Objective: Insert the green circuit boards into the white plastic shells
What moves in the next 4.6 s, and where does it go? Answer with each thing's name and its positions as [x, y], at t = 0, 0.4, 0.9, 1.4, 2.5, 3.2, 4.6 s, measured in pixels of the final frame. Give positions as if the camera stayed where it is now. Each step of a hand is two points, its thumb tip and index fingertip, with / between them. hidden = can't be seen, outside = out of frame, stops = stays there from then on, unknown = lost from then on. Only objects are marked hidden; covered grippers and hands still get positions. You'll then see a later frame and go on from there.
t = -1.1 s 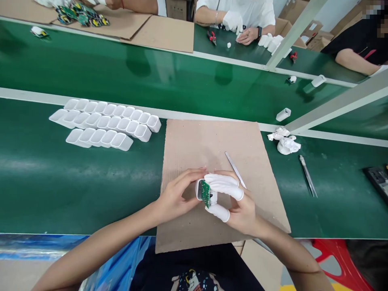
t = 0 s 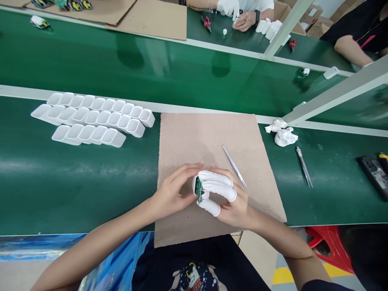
left hand: [201, 189]/[207, 172] [202, 190]/[207, 170] [206, 200]/[209, 170] [205, 198]/[209, 171] [204, 209]/[210, 176] [200, 203]/[205, 169] [203, 199]/[210, 176]
right hand: [202, 199]/[201, 186] [197, 198]/[199, 178] [203, 213]/[199, 182] [201, 209]/[199, 183] [212, 194]/[207, 196] [228, 167]/[228, 173] [290, 143]/[284, 145]

